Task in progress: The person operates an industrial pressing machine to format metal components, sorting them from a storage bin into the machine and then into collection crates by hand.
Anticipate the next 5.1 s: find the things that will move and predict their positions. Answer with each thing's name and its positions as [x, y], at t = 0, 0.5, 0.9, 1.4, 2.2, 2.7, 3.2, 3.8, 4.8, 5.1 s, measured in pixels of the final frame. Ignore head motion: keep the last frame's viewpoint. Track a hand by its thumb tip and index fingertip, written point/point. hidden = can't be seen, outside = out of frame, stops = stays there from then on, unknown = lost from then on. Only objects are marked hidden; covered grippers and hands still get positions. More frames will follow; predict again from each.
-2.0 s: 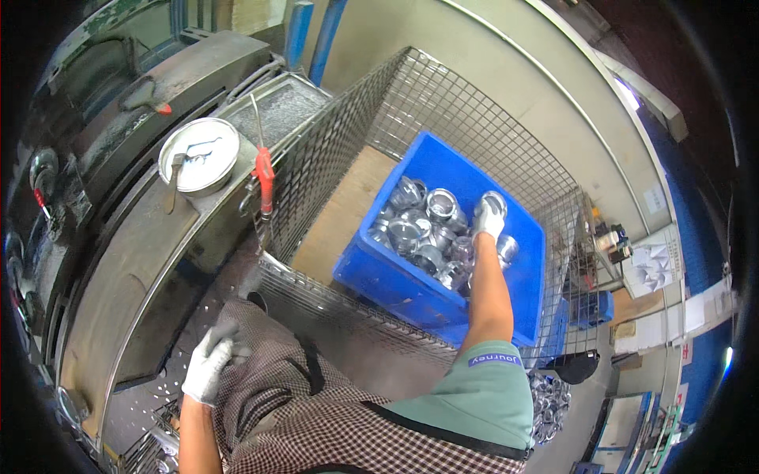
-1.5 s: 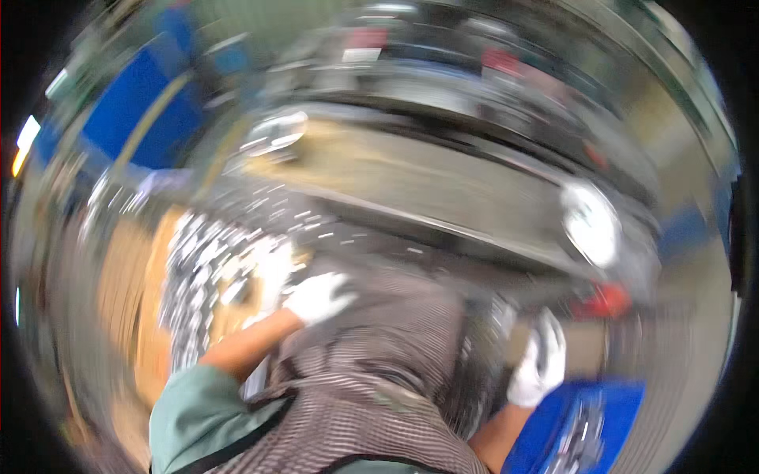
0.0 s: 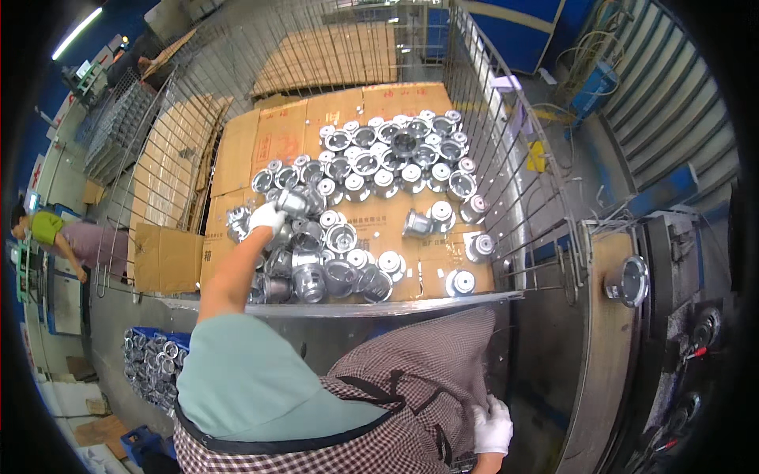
shiny metal cup casting: [294, 203] [520, 401] [616, 401] [627, 378] stops
shiny metal cup casting: hidden [481, 379] [634, 325] [634, 330] stops
left hand: [286, 214]/[280, 209] [502, 384]/[515, 369] [620, 342]/[644, 342] [610, 345]/[639, 343] [627, 291]/[657, 296] [591, 182]/[594, 166] [587, 183]/[588, 179] [588, 181]/[586, 182] [586, 179]/[583, 178] [572, 167]/[570, 164]
right hand: [475, 409]/[492, 397] [520, 431]/[548, 386] [594, 409]/[603, 407] [535, 446]/[554, 446] outside outside unknown

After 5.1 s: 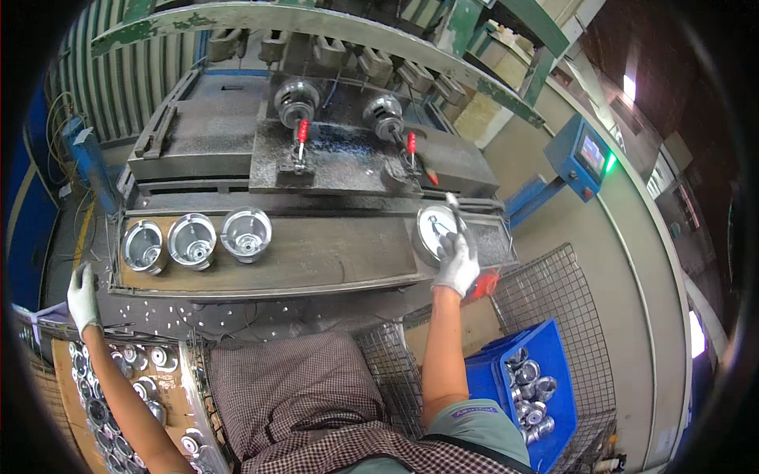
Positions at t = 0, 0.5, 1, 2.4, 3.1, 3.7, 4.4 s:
small flat brush: [457, 220] hidden hidden hidden hidden [428, 234] [428, 234]
red air blow gun: [484, 284] hidden hidden hidden hidden [497, 244] [433, 123]
left hand: [86, 268]/[86, 265] [88, 266]/[91, 266] [96, 258]/[102, 268] [97, 257]/[101, 262] [97, 256]/[100, 262] [91, 262]/[94, 264] [91, 262]/[95, 264]
right hand: [461, 234]/[466, 228] [471, 247]/[475, 240] [486, 231]/[482, 218] [469, 234]/[464, 224] unknown

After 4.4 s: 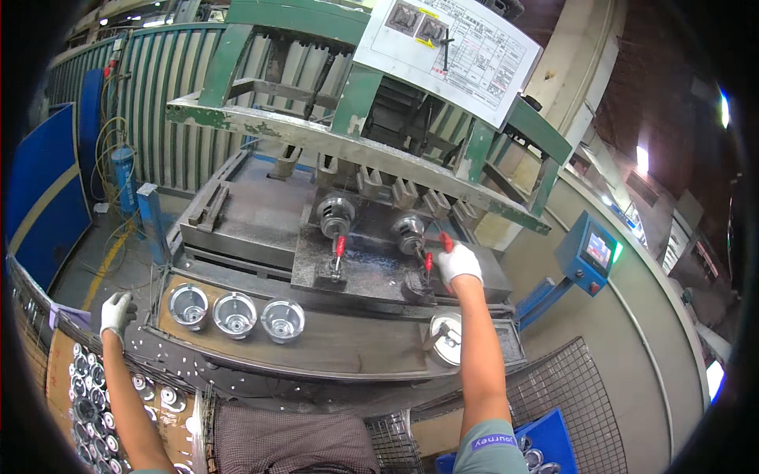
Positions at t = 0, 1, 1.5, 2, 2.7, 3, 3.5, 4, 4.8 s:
shiny metal cup casting: [282, 320] [282, 320] [282, 320] [282, 320] [282, 320] [283, 320] [284, 320] [432, 342] [363, 220]
shiny metal cup casting: [235, 314] [235, 314] [235, 314] [235, 314] [235, 314] [235, 314] [235, 312] [346, 339] [369, 327]
shiny metal cup casting: [336, 216] [336, 216] [336, 216] [336, 216] [284, 200] [350, 295] [352, 344] stops
shiny metal cup casting: [409, 232] [409, 232] [409, 232] [409, 232] [364, 221] [412, 307] [388, 340] stops
red air blow gun: [447, 243] [301, 197] [515, 354] [483, 383] stops
red-handled toggle clamp: [428, 262] [428, 262] [428, 262] [375, 251] [380, 301] stops
left hand: [127, 293]/[129, 296] [128, 295]/[131, 296] [188, 266]/[177, 249] [293, 244]/[281, 244] [292, 222]/[273, 195] [330, 314]/[335, 283] [264, 331]/[272, 314] [355, 370]/[353, 342] [373, 362]/[372, 337]
right hand: [444, 250]/[448, 249] [307, 210]/[315, 209] [506, 353]/[514, 352] [387, 218]/[380, 216] [358, 238]/[376, 234] [409, 318]/[420, 295] [402, 359]/[410, 326] [402, 349]/[438, 325] [349, 215]/[358, 214]

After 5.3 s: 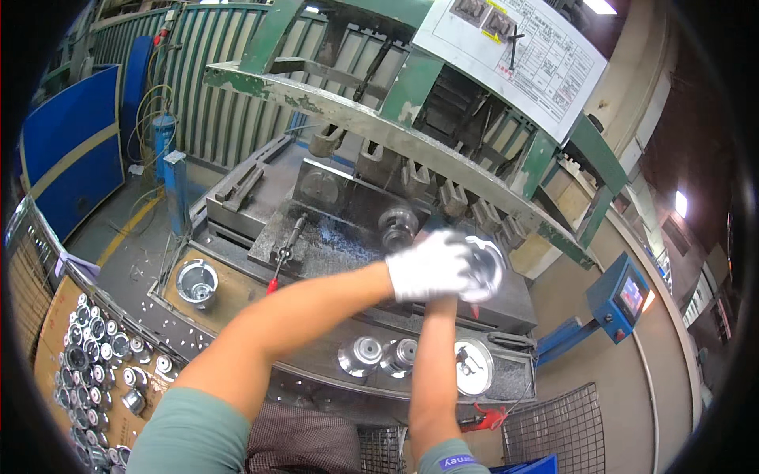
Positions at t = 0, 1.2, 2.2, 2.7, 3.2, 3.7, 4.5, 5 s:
shiny metal cup casting: [477, 268] [320, 189] stops
shiny metal cup casting: [361, 355] [361, 355] [361, 355] [352, 353] [283, 383] [324, 418] [339, 441] [393, 472]
shiny metal cup casting: [401, 357] [401, 357] [401, 357] [401, 357] [389, 364] [403, 451] outside outside
red-handled toggle clamp: [273, 286] [275, 286] [303, 222] stops
left hand: [449, 292]/[458, 285] [331, 215]/[303, 180] [314, 357]/[315, 342] [353, 360]/[349, 332] [257, 368]/[303, 384] [302, 402]/[341, 422] [327, 423]/[348, 445] [385, 451]/[395, 466]
right hand: [463, 261]/[460, 243] [267, 309]/[268, 290] [317, 389]/[328, 376] [375, 438]/[398, 418] [384, 370]/[405, 347] [420, 448]/[380, 438] outside outside

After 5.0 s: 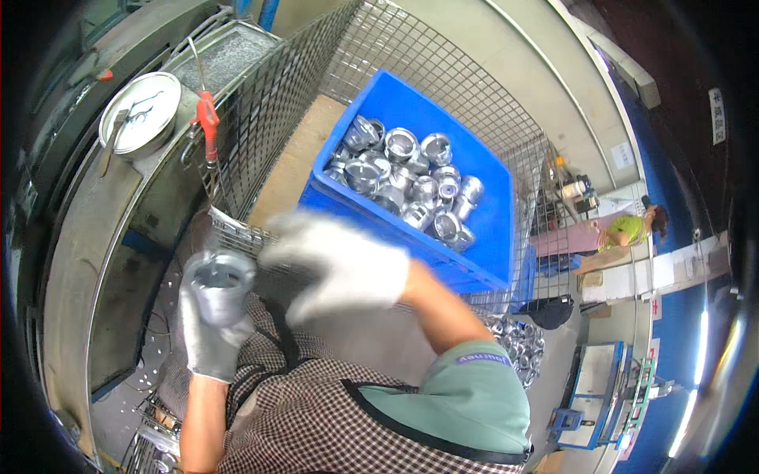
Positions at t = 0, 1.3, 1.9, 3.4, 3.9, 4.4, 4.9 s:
shiny metal cup casting: hidden hidden hidden hidden [51, 379] [58, 393] [61, 398]
small flat brush: [113, 141] [113, 141] [113, 141] [113, 141] [113, 141] [121, 137] [144, 114]
left hand: [179, 291]/[215, 278] outside [188, 465]/outside [68, 397]/[53, 378] [66, 375]/[55, 375] [79, 405]/[65, 401] [72, 332]/[58, 324]
right hand: [319, 286]/[304, 235] [195, 303]/[192, 297] [222, 289]/[216, 270] [74, 338]/[54, 328] [130, 296]/[115, 279] [106, 178]/[135, 120] [128, 129]/[144, 104]

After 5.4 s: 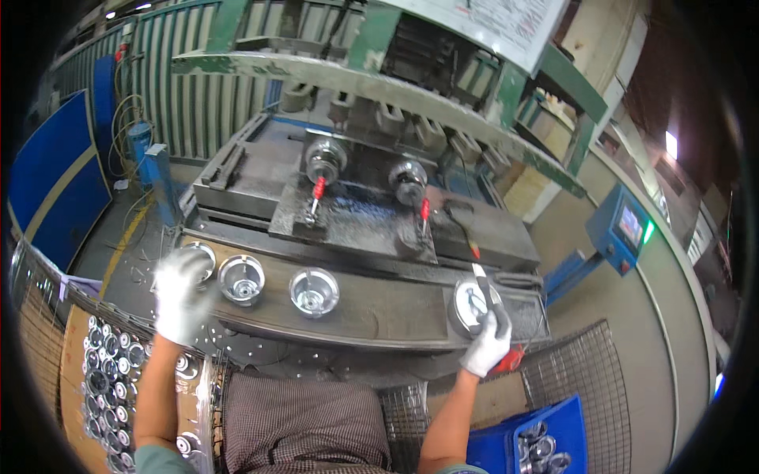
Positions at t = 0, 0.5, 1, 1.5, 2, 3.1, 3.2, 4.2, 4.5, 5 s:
small flat brush: [487, 296] [385, 152] [469, 187] [380, 153] [500, 293] [462, 306] stops
red air blow gun: [510, 359] [510, 359] [510, 359] [510, 359] [510, 359] [532, 355] [532, 356] [533, 354] stops
left hand: [212, 289]/[210, 269] [145, 270]/[143, 272] [148, 271]/[144, 273] [147, 268]/[142, 272] [145, 273]/[140, 271] [140, 261]/[143, 269] stops
right hand: [489, 311]/[495, 304] [408, 164]/[409, 159] [473, 206]/[473, 200] [390, 163]/[394, 152] [496, 303]/[503, 295] [533, 321]/[533, 318] [532, 321]/[533, 318] [528, 322]/[528, 318] [535, 325]/[540, 321] [516, 351]/[522, 362]

